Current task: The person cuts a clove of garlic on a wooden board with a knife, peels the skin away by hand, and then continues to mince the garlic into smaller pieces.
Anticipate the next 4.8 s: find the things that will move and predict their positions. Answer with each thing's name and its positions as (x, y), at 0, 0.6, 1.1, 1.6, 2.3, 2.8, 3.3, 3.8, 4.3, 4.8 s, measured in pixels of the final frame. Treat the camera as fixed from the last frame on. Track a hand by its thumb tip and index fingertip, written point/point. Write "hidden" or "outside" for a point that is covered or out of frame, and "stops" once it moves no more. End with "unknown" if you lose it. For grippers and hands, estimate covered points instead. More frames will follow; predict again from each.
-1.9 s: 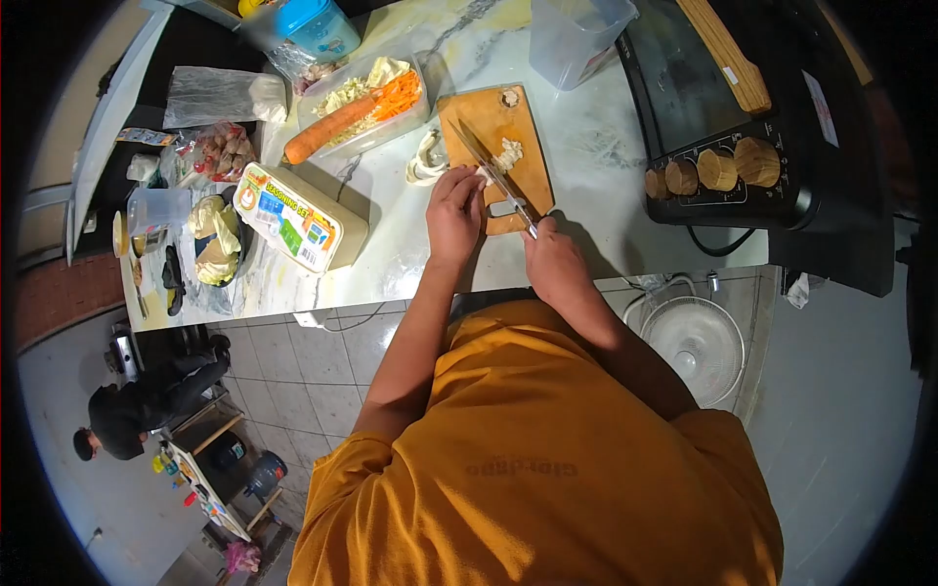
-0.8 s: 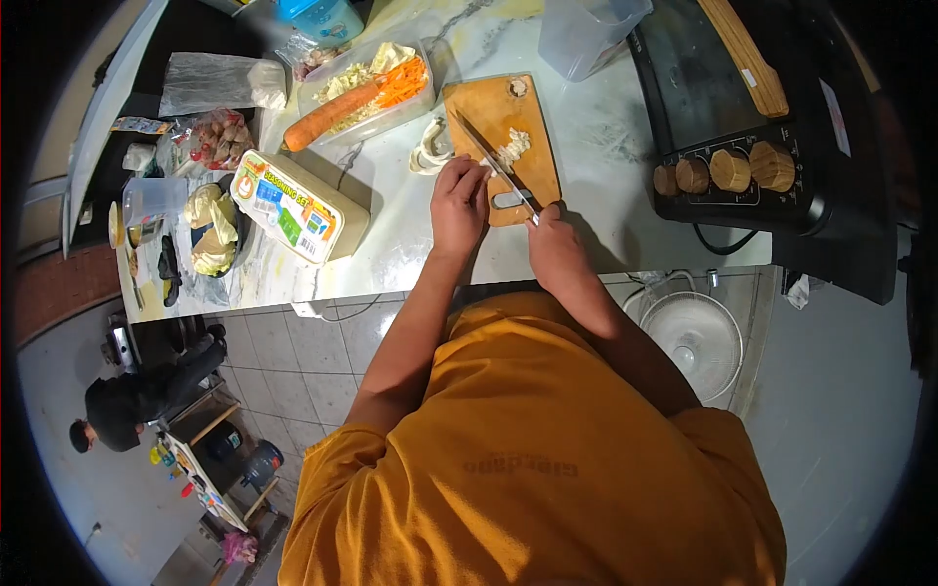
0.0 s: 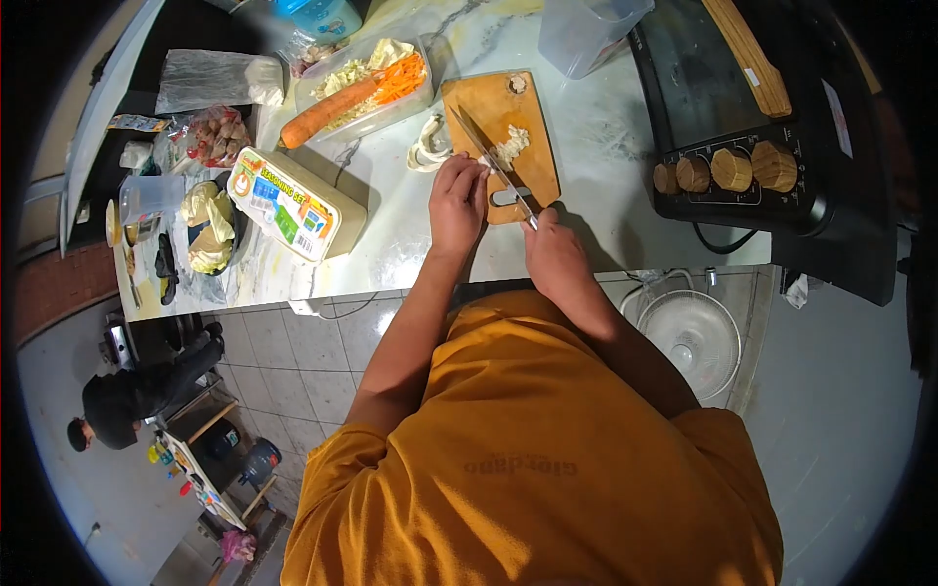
kitchen knife: (500, 168) (494, 165) (491, 162) (502, 166) (494, 168) (492, 167) (506, 173) (516, 163) (519, 155) (527, 151)
garlic clove: (485, 161) (483, 161) (481, 162) (484, 164) (483, 162) (481, 161) (484, 163) (492, 157) (487, 158) (501, 172)
right hand: (524, 225)/(544, 227) (520, 224)/(538, 226) (517, 221)/(535, 221) (528, 225)/(548, 228) (522, 225)/(540, 227) (520, 223)/(538, 225) (538, 232)/(556, 234) (548, 225)/(565, 228) (551, 217)/(567, 222) (559, 212)/(575, 218)

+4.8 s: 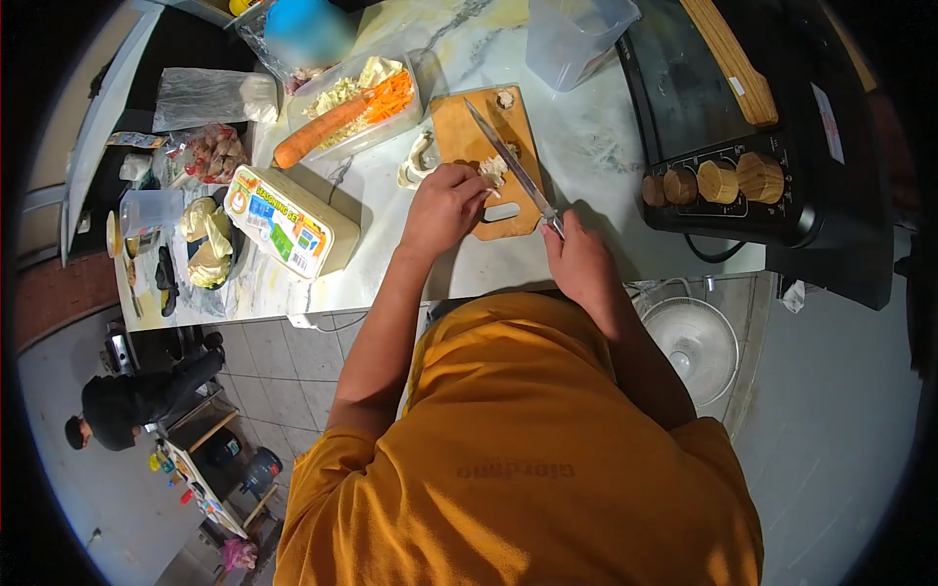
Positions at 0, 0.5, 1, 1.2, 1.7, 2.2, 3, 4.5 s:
kitchen knife: (514, 167) (514, 168) (507, 170) (500, 187) (500, 186) (490, 199) stops
garlic clove: (488, 189) (475, 182) (470, 185) stops
left hand: (484, 195)/(485, 185) (468, 193)/(465, 184) (470, 198)/(463, 177) (466, 195)/(464, 183) (469, 192)/(468, 181) (467, 193)/(459, 179) (463, 190)/(461, 188) (463, 194)/(462, 191)
right hand: (546, 228)/(563, 233) (545, 227)/(561, 230) (539, 231)/(555, 235) (529, 244)/(548, 248) (530, 241)/(548, 247) (526, 249)/(544, 254) stops

